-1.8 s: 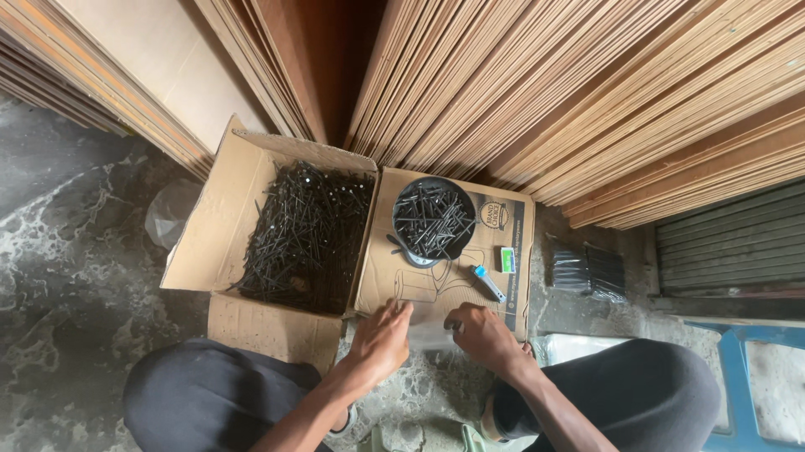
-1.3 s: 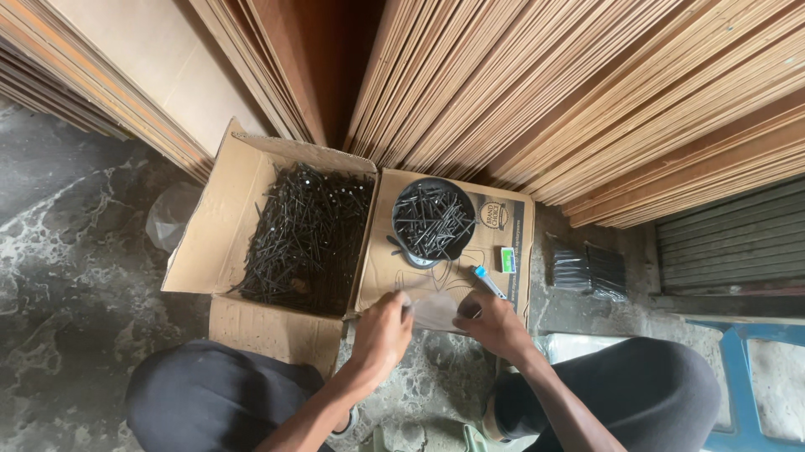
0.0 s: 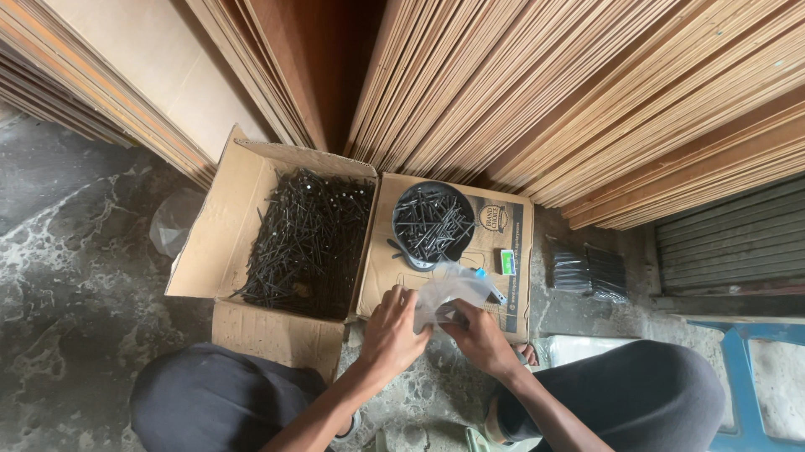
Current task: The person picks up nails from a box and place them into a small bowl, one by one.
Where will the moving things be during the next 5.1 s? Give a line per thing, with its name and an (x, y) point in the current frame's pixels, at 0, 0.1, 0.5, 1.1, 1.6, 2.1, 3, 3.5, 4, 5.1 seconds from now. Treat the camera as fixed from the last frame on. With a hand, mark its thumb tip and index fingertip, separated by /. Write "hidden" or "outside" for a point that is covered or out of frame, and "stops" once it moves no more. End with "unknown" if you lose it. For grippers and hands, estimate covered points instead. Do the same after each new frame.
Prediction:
small clear plastic bag: (445, 291) (438, 301) (440, 301) (438, 302) (437, 306) (431, 331) (438, 322) (425, 311) stops
small bunch of black nails: hidden hidden hidden hidden hidden hidden hidden hidden (450, 229) (448, 269)
left hand: (430, 325)/(414, 292) (416, 319)/(414, 287) (413, 321)/(421, 295) (408, 326)/(412, 290) (403, 328)/(413, 293) (410, 329)/(413, 309) (395, 314)/(419, 315) (384, 314)/(393, 318) (383, 312)/(394, 315) (388, 303)/(406, 303)
right hand: (443, 324)/(446, 322) (440, 324)/(443, 323) (464, 304)/(460, 287) (464, 309)/(464, 306) (466, 316)/(464, 310) (449, 335)/(445, 323) (456, 309)/(449, 300) (435, 237)/(439, 240) (446, 233)/(444, 238) (443, 277)/(442, 275)

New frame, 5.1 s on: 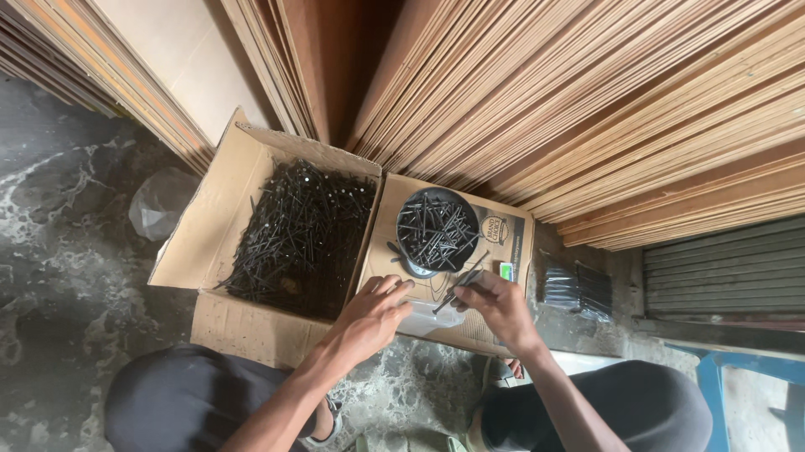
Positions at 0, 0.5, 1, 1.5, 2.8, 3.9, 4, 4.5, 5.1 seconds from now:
small clear plastic bag: (430, 318) (452, 324) (449, 328) (442, 314) (435, 320) (441, 315) (447, 307) (448, 315) (447, 316)
small bunch of black nails: (460, 284) (462, 292) (464, 293) (448, 321) (436, 323) (438, 310) stops
left hand: (392, 312)/(410, 313) (417, 330)/(424, 333) (423, 327)/(428, 330) (414, 319)/(430, 318) (411, 313)/(426, 317) (403, 313)/(421, 315) (406, 314)/(422, 317) (408, 327)/(416, 323) (406, 327)/(417, 323)
right hand: (456, 292)/(453, 289) (456, 301)/(455, 294) (449, 311)/(446, 298) (459, 316)/(457, 310) (453, 330)/(454, 336) (457, 309)/(450, 304) (460, 283)/(453, 279) (440, 243)/(441, 244) (459, 237)/(464, 224)

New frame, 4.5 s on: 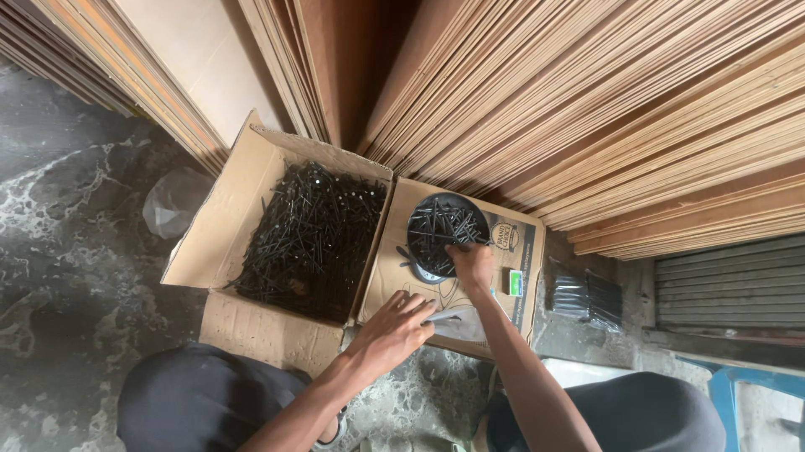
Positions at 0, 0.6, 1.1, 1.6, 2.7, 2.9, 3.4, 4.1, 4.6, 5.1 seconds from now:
small bunch of black nails: (463, 245) (476, 237) (480, 235) (469, 226) (475, 298) (454, 323) (448, 322) hidden hidden hidden
small bunch of black nails: hidden hidden hidden hidden hidden hidden hidden hidden (450, 251) (491, 253)
right hand: (449, 250)/(450, 251) (469, 245)/(473, 232) (477, 242)/(478, 232) (463, 224)/(463, 231) (479, 291)/(480, 283) (465, 318)/(460, 310) (455, 327)/(443, 324) (474, 316)/(465, 306) (440, 257)/(447, 247) (482, 248)/(487, 242)

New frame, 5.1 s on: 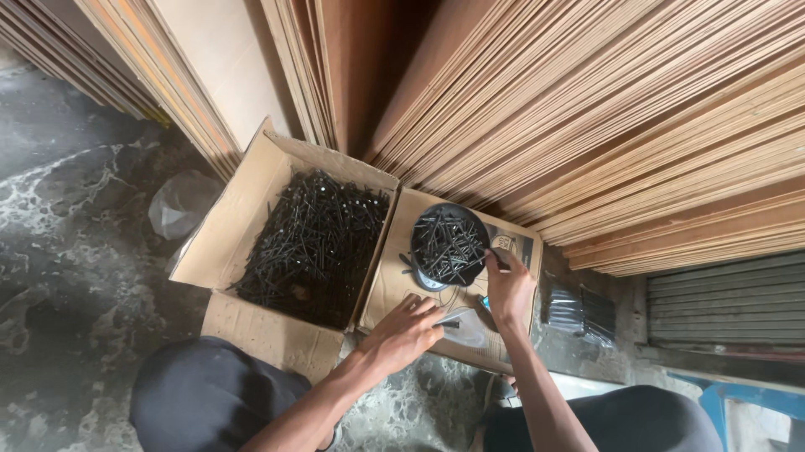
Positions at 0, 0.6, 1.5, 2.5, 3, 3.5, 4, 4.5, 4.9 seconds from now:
small clear plastic bag: (463, 329) (462, 329) (457, 323) (453, 314) (457, 322) (466, 320) stops
small bunch of black nails: (494, 259) (457, 265) (448, 244) (460, 323) (452, 319) hidden hidden hidden hidden
small bunch of black nails: hidden hidden hidden hidden hidden hidden (460, 258) (463, 233) (458, 231)
left hand: (429, 334)/(430, 336) (431, 338)/(429, 338) (433, 337)/(425, 345) (420, 321)/(432, 325) (427, 320)/(436, 325) (431, 322)/(440, 326) (434, 336)/(432, 336) stops
right hand: (486, 252)/(491, 247) (450, 268)/(455, 267) (441, 246)/(448, 256) (465, 322)/(462, 320) (468, 327)/(465, 329) (478, 292)/(478, 284) (454, 266)/(457, 270) (457, 237)/(459, 239) (453, 240)/(460, 246)

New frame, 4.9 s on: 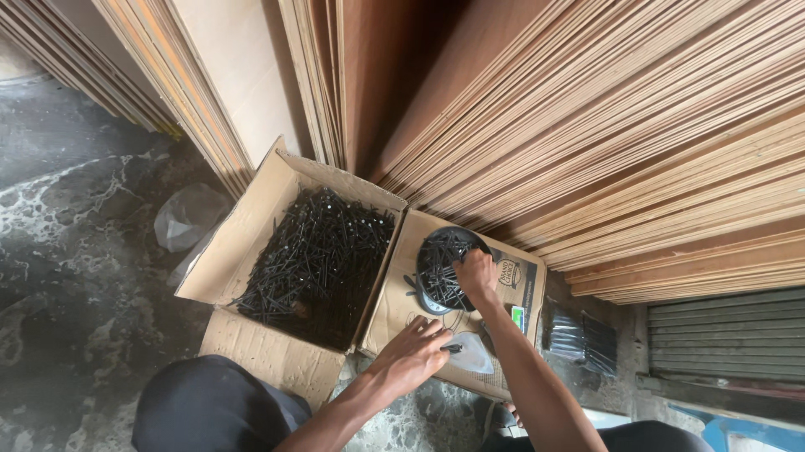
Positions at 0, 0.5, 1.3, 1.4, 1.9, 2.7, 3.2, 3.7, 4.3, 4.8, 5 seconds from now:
small bunch of black nails: (463, 256) (497, 292) (467, 351) (462, 352) hidden hidden hidden hidden hidden hidden hidden
small bunch of black nails: hidden hidden hidden hidden hidden (460, 290) (483, 281) (479, 297) (479, 288) stops
right hand: (457, 265)/(464, 271) (493, 298)/(489, 298) (483, 357)/(486, 357) (477, 356)/(482, 358) (478, 355)/(474, 355) (452, 289)/(451, 280) (476, 282)/(475, 280) (486, 306)/(485, 300) (471, 296)/(473, 293) stops

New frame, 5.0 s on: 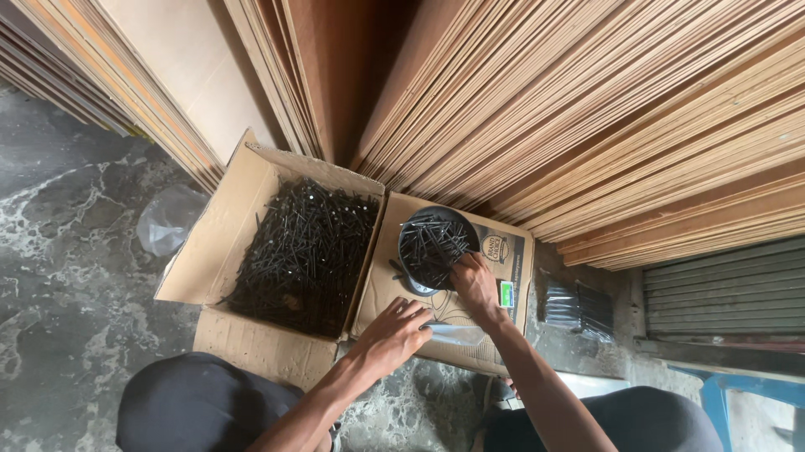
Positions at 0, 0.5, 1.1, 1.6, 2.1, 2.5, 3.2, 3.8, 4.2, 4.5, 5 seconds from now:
small bunch of black nails: (457, 261) (459, 267) (432, 277) (429, 257) (476, 288) (468, 314) (451, 333) hidden hidden hidden hidden
small bunch of black nails: hidden hidden hidden hidden hidden hidden hidden (445, 255) (459, 246) (477, 224) (432, 235)
right hand: (450, 270)/(452, 272) (454, 270)/(454, 268) (435, 271)/(434, 268) (423, 257)/(439, 263) (471, 276)/(471, 274) (467, 322)/(467, 320) (457, 336)/(454, 330) (439, 263)/(449, 268) (461, 245)/(455, 254) (473, 222)/(472, 221) (426, 239)/(432, 231)

